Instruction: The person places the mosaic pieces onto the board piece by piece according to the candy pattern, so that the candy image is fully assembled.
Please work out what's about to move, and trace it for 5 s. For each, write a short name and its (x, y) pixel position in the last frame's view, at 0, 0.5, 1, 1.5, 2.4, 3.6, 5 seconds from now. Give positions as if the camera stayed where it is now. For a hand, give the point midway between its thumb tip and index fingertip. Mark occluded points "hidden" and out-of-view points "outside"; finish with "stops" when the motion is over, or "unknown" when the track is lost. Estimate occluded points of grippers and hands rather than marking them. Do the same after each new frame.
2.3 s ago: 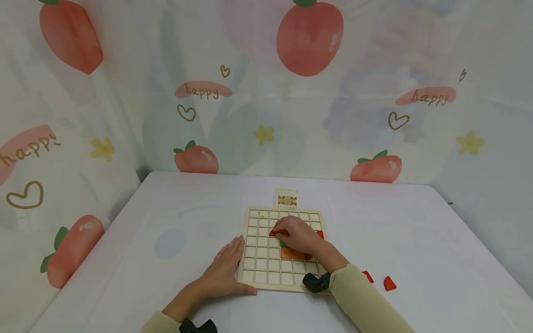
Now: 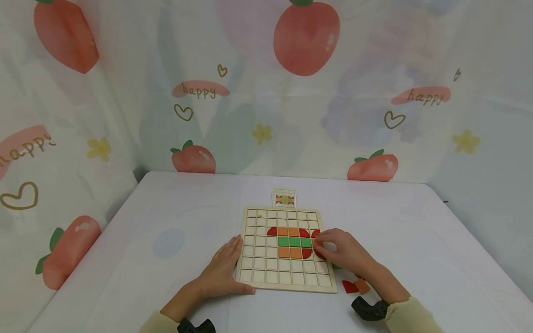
green square mosaic piece: (336, 265) (336, 265) (336, 265) (337, 263) (338, 261) (312, 249) (285, 243)
right hand: (324, 245) (338, 254) (343, 262) (344, 264) (345, 262) (321, 250) (294, 243)

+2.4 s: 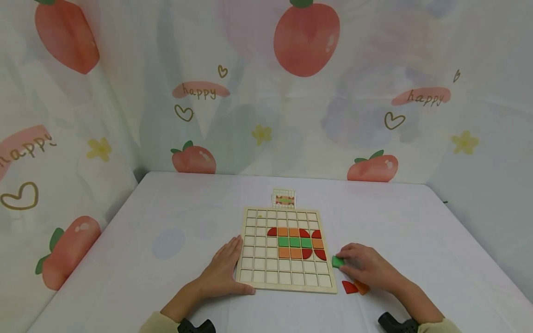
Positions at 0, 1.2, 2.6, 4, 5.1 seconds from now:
green square mosaic piece: (338, 262) (312, 249) (285, 243) (273, 241) (272, 241)
right hand: (345, 262) (321, 250) (294, 244) (281, 242) (281, 244)

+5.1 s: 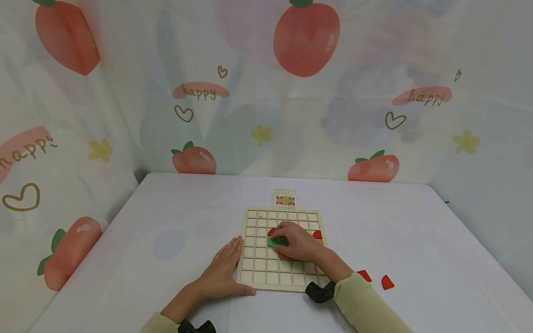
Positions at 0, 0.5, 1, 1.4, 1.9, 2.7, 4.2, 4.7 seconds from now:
red quarter-circle mosaic piece: (365, 275) (365, 275) (365, 275) (365, 275) (365, 275) (363, 275) (350, 266) (330, 260)
right hand: (281, 244) (296, 248) (319, 254) (335, 260) (352, 267) (367, 275) (358, 269) (337, 263)

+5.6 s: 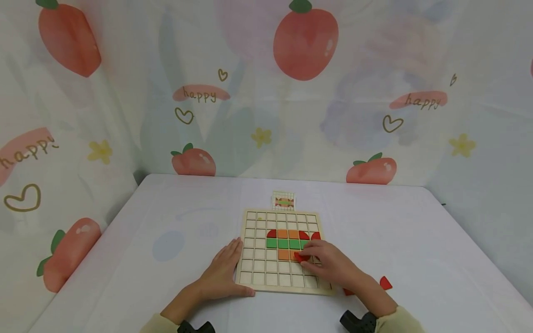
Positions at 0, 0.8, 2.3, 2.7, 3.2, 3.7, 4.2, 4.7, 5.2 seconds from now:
red quarter-circle mosaic piece: (300, 256) (281, 255) (272, 253) stops
right hand: (309, 260) (290, 258) (280, 257) (281, 258) (300, 262) (324, 264) (352, 271) (380, 277) (386, 283)

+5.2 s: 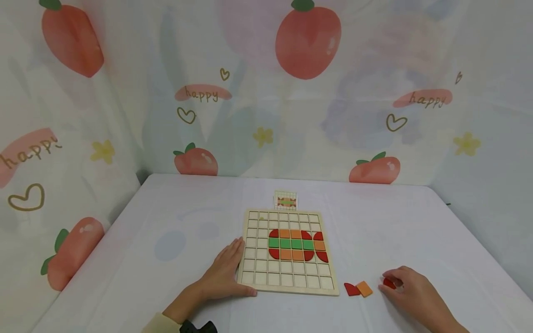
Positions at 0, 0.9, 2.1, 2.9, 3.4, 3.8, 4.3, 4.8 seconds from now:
red quarter-circle mosaic piece: (389, 283) (386, 278) (384, 270) (382, 265) (381, 264) (359, 252) (327, 237) (300, 234)
right hand: (389, 283) (391, 280) (391, 270) (387, 266) (386, 264) (364, 253) (327, 240) (301, 238)

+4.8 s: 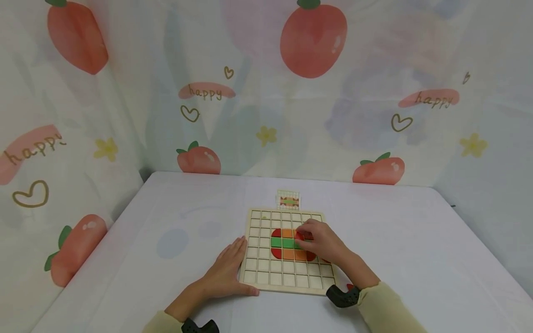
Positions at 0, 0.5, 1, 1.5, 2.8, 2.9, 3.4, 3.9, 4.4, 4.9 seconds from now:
red quarter-circle mosaic piece: (302, 234) (281, 230) (273, 228) (270, 227) (265, 232) stops
right hand: (303, 238) (284, 235) (276, 233) (274, 232) (272, 231) (275, 232) (295, 241) (316, 256) (340, 266) (363, 280)

